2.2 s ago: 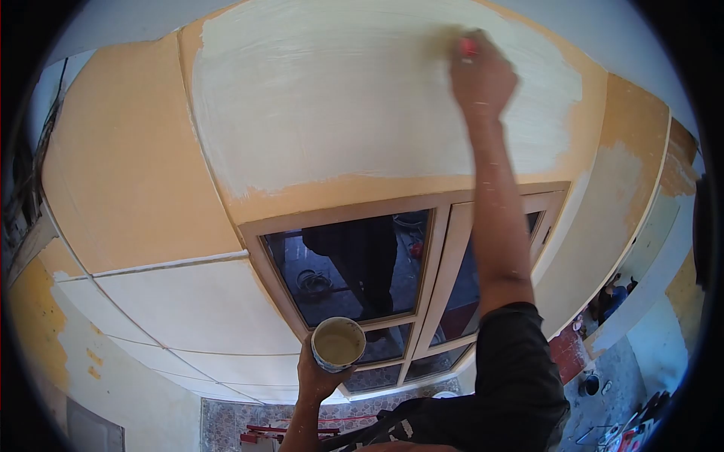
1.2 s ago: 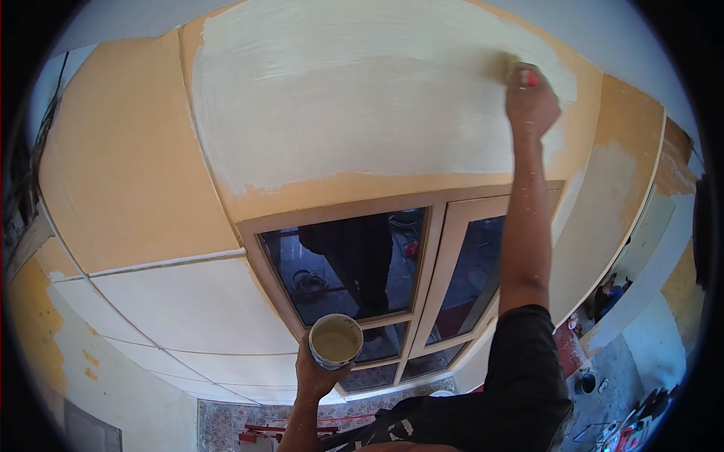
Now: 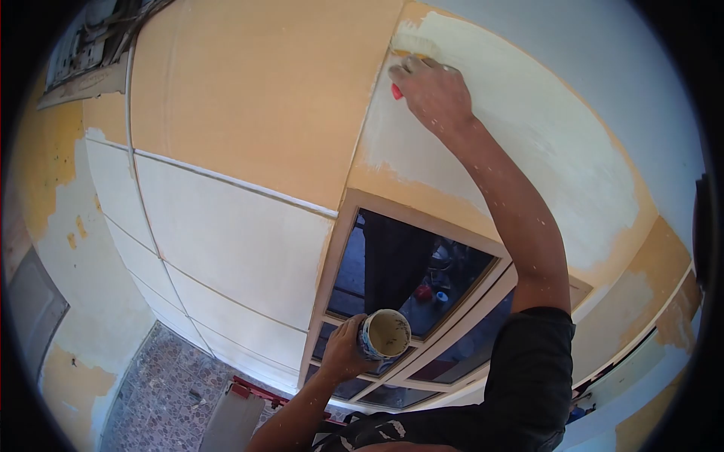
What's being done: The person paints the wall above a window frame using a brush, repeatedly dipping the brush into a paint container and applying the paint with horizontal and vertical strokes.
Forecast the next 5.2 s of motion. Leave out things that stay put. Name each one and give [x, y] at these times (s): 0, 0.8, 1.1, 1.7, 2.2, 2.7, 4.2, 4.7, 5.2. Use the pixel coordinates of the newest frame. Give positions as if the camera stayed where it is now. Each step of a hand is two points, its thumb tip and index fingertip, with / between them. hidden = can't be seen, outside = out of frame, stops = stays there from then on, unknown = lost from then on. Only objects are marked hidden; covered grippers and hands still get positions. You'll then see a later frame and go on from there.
paintbrush with red-tipped handle: [411, 59] [408, 53] [395, 94] [405, 82] [416, 39] [411, 34] [451, 36] [480, 48] [489, 54]
right hand: [414, 76]/[403, 71] [413, 78]/[404, 71] [405, 115]/[399, 111] [410, 120]/[394, 107] [417, 57]/[407, 51] [418, 57]/[408, 55] [461, 40]/[462, 36] [483, 48]/[485, 46] [497, 55]/[499, 53]

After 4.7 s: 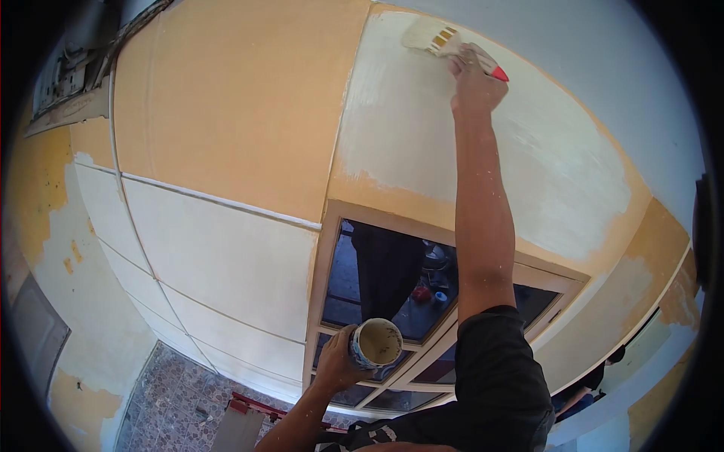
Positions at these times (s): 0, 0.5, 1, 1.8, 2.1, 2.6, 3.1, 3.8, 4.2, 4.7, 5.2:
paintbrush with red-tipped handle: [451, 44] [462, 49] [476, 56] [473, 54] [479, 57] [483, 59] [493, 65] [464, 59] [614, 159] [484, 55] [563, 115]
right hand: [455, 44]/[456, 42] [469, 49]/[472, 47] [482, 58]/[486, 57] [486, 58]/[488, 57] [497, 63]/[497, 62] [498, 65]/[499, 63] [506, 71]/[508, 69] [481, 64]/[483, 65] [619, 158]/[620, 160] [485, 60]/[487, 61] [566, 114]/[569, 120]

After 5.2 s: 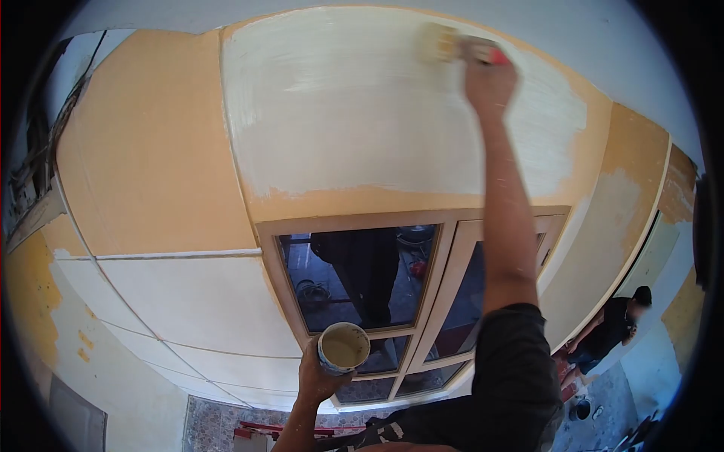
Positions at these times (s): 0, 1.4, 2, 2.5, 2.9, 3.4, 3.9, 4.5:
paintbrush with red-tipped handle: [458, 46] [549, 105] [261, 100] [548, 130] [300, 114] [227, 73] [237, 132] [247, 160]
small paint container: [343, 348] [346, 346] [347, 346] [346, 346] [347, 347] [347, 344] [345, 345] [358, 356]
left hand: [354, 373]/[327, 336] [358, 370]/[330, 335] [359, 370]/[332, 335] [359, 370]/[332, 333] [355, 371]/[330, 334] [352, 369]/[324, 332] [351, 371]/[322, 333] [359, 383]/[340, 342]
right hand: [459, 43]/[469, 49] [544, 103]/[547, 102] [263, 105]/[263, 97] [542, 125]/[543, 125] [300, 128]/[297, 116] [233, 81]/[233, 78] [236, 131]/[238, 120] [249, 159]/[252, 156]

